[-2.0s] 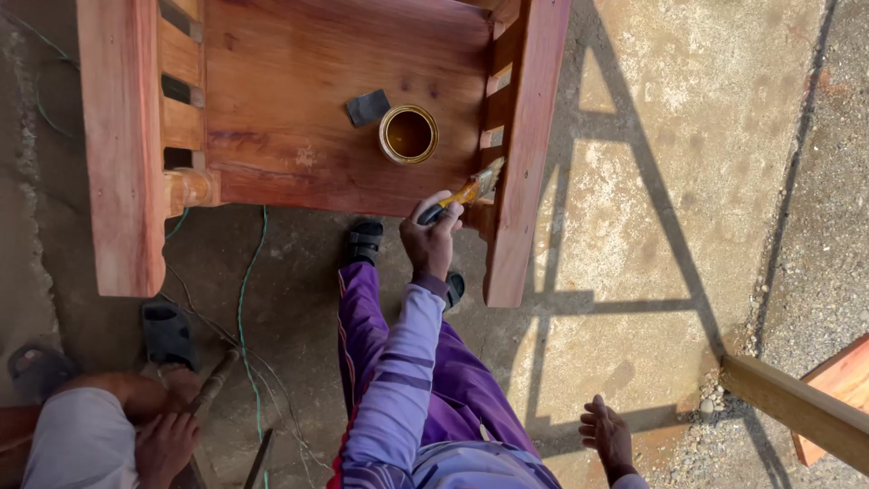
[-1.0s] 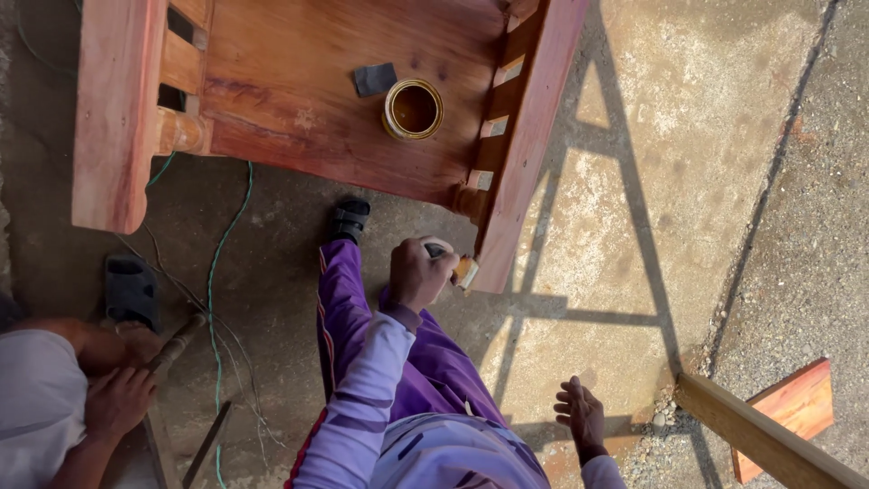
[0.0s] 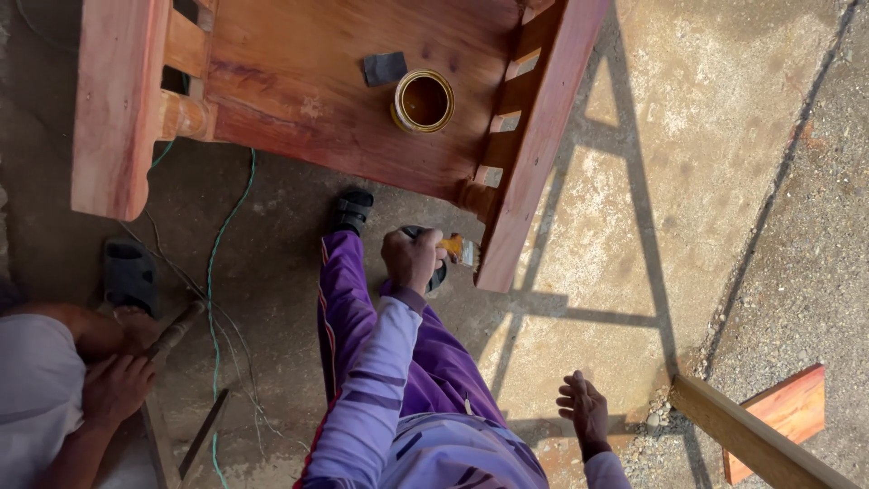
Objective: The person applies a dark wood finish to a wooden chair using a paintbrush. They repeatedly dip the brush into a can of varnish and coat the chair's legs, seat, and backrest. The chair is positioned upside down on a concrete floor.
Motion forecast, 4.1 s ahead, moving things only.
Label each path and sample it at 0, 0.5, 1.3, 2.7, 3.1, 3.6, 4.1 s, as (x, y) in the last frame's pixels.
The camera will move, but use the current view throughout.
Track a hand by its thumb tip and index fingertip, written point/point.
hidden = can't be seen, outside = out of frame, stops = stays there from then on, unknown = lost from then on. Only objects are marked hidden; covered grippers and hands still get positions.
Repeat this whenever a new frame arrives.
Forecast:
paintbrush with yellow and black handle: (449, 246) (471, 296) (523, 262) (513, 182) (526, 221) (499, 310) (522, 254)
left hand: (439, 231)/(439, 240) (467, 288)/(464, 282) (518, 292)/(527, 278) (507, 211)/(518, 198) (523, 253)/(533, 239) (507, 331)/(508, 321) (526, 257)/(530, 249)
right hand: (578, 371)/(565, 381) (567, 380)/(550, 385) (526, 398)/(505, 400) (471, 378)/(452, 383) (555, 373)/(535, 379) (595, 345)/(576, 352) (600, 326)/(583, 336)

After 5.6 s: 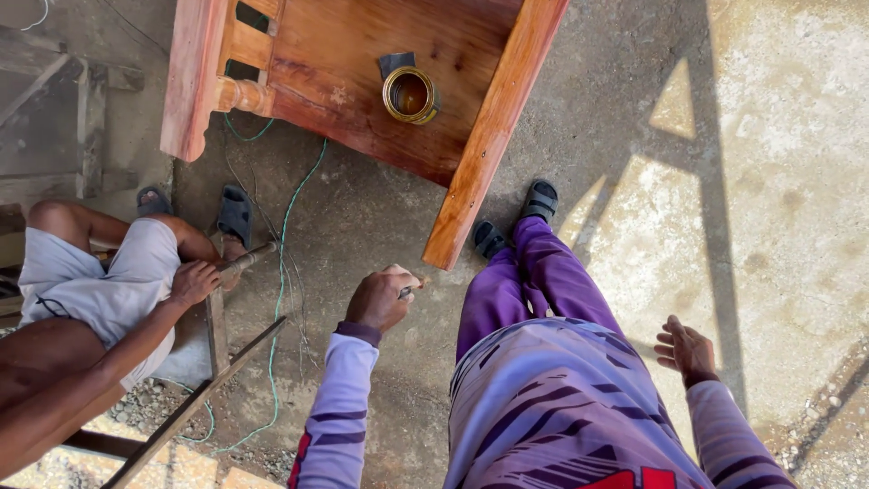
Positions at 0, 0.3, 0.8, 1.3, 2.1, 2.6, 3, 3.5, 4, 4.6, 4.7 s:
paintbrush with yellow and black handle: (411, 288) (417, 309) (523, 155) (500, 235) (540, 99) (530, 99) (440, 281) (551, 129) (485, 268) (465, 278) (484, 266)
left hand: (411, 296)/(419, 284) (414, 316)/(423, 305) (533, 160)/(532, 153) (500, 240)/(505, 240) (538, 119)/(543, 105) (527, 127)/(532, 112) (443, 287)/(443, 282) (554, 164)/(552, 144) (483, 280)/(486, 276) (463, 307)/(472, 298) (476, 303)/(488, 290)
right hand: (671, 317)/(664, 327) (666, 312)/(658, 322) (689, 300)/(676, 310) (716, 263)/(698, 277) (712, 269)/(697, 282) (719, 268)/(704, 279) (693, 295)/(680, 305) (664, 336)/(648, 343) (620, 369)/(607, 376) (636, 359)/(624, 365) (635, 362)/(622, 368)

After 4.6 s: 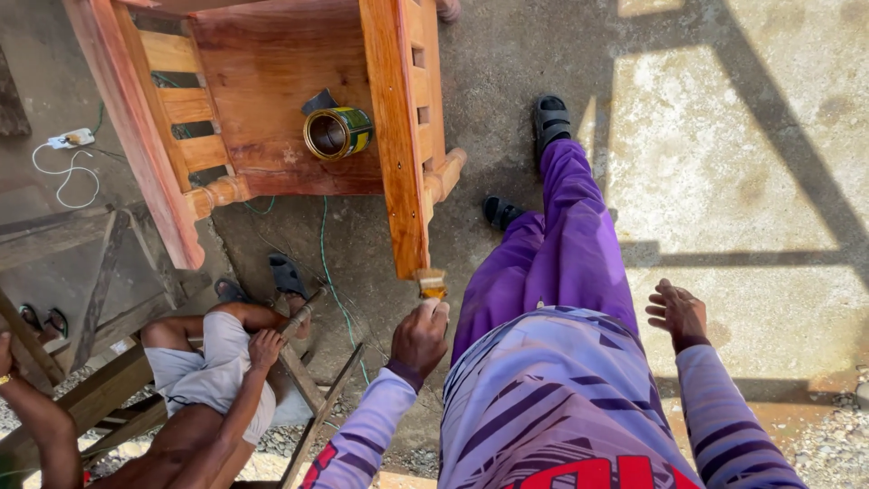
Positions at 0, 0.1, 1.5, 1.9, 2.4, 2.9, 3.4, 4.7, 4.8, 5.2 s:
paintbrush with yellow and black handle: (432, 292) (436, 279) (438, 6) (435, 207) outside outside outside (455, 147) (459, 163) (450, 169)
left hand: (440, 318)/(444, 307) (443, 315)/(447, 300) (463, 29)/(463, 23) (476, 205)/(469, 210) (477, 13)/(467, 2) (494, 14)/(484, 10) (491, 8)/(482, 5) (494, 168)/(484, 167) (502, 184)/(492, 179) (493, 188)/(483, 182)
right hand: (665, 284)/(659, 292) (664, 287)/(658, 295) (692, 172)/(683, 186) (686, 214)/(674, 228) (717, 187)/(702, 199) (715, 200)/(700, 216) (719, 195)/(702, 211) (674, 251)/(662, 263) (668, 258)/(658, 269) (654, 275)/(646, 285)

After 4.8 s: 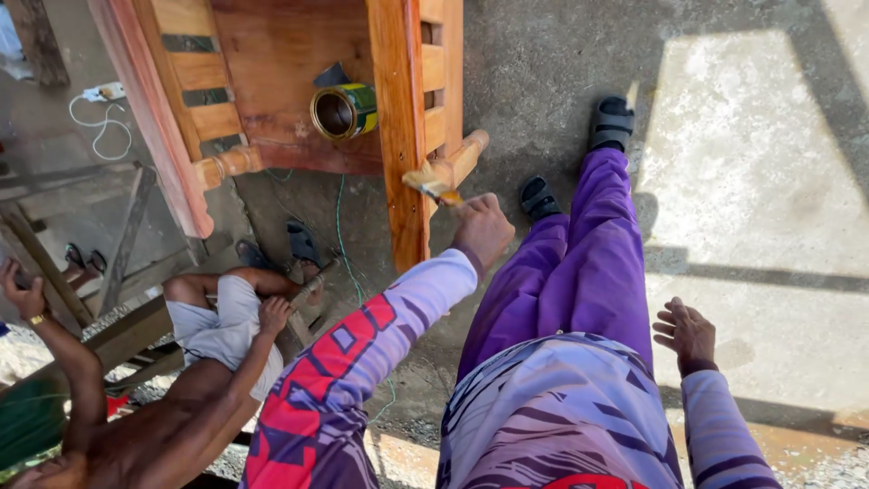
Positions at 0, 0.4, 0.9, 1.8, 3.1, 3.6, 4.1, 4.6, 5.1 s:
paintbrush with yellow and black handle: (445, 194) (437, 197) (436, 245) (465, 110) (421, 160) outside (416, 137) (423, 302) (423, 294)
left hand: (490, 219)/(481, 211) (482, 219)/(473, 211) (476, 266)/(469, 255) (450, 118)/(448, 110) (477, 182)/(472, 186) (425, 12)/(420, 10) (473, 149)/(466, 150) (463, 315)/(454, 312) (464, 310)/(456, 305)
right hand: (676, 298)/(666, 306) (659, 313)/(651, 320) (653, 316)/(645, 323) (657, 310)/(649, 317) (672, 315)/(660, 321) (673, 311)/(663, 317) (676, 302)/(665, 310) (696, 290)/(684, 292) (649, 330)/(640, 332)

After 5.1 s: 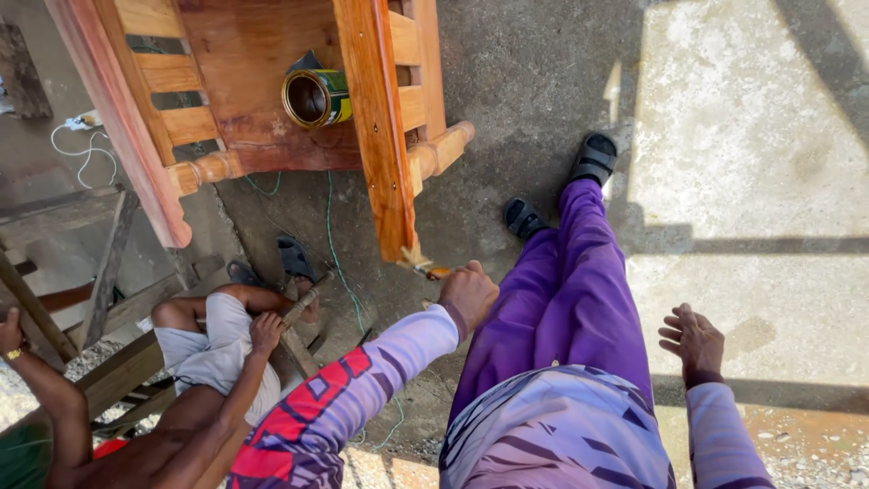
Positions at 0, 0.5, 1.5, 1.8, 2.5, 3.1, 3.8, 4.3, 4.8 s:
paintbrush with yellow and black handle: (432, 270) (433, 240) (441, 247) (434, 262) (446, 227) (423, 255) (423, 185) (446, 12) (448, 119)
left hand: (477, 286)/(468, 281) (471, 271)/(466, 266) (475, 273)/(468, 274) (473, 287)/(469, 286) (480, 257)/(471, 256) (490, 248)/(486, 249) (465, 219)/(460, 218) (457, 38)/(435, 36) (479, 103)/(459, 94)
right hand: (685, 305)/(674, 311) (682, 322)/(670, 328) (672, 331)/(659, 336) (678, 337)/(666, 341) (675, 331)/(663, 335) (669, 325)/(657, 329) (688, 259)/(673, 268) (680, 267)/(669, 280) (677, 259)/(662, 268)

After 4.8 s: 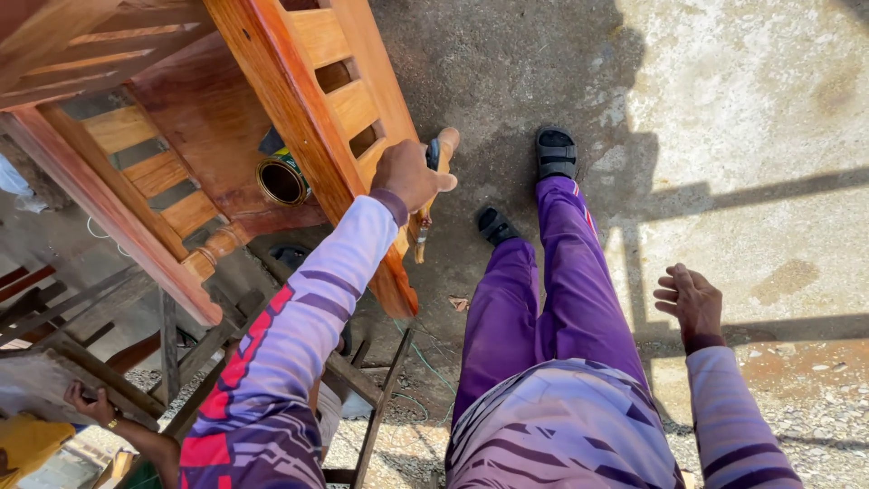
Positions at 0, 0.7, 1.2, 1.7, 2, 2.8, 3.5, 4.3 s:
paintbrush with yellow and black handle: (426, 204) (432, 221) (455, 155) outside (420, 156) (377, 257) (225, 263) (277, 194)
left hand: (453, 184)/(432, 174) (469, 202)/(459, 158) (467, 172)/(450, 154) outside (406, 130)/(400, 131) (438, 235)/(426, 232) (229, 267)/(218, 265) (283, 196)/(275, 189)
right hand: (680, 266)/(668, 270) (686, 280)/(675, 284) (687, 268)/(676, 273) (703, 258)/(693, 265) (703, 252)/(694, 259) (704, 227)/(696, 235) (508, 278)/(516, 278) (548, 341)/(560, 343)

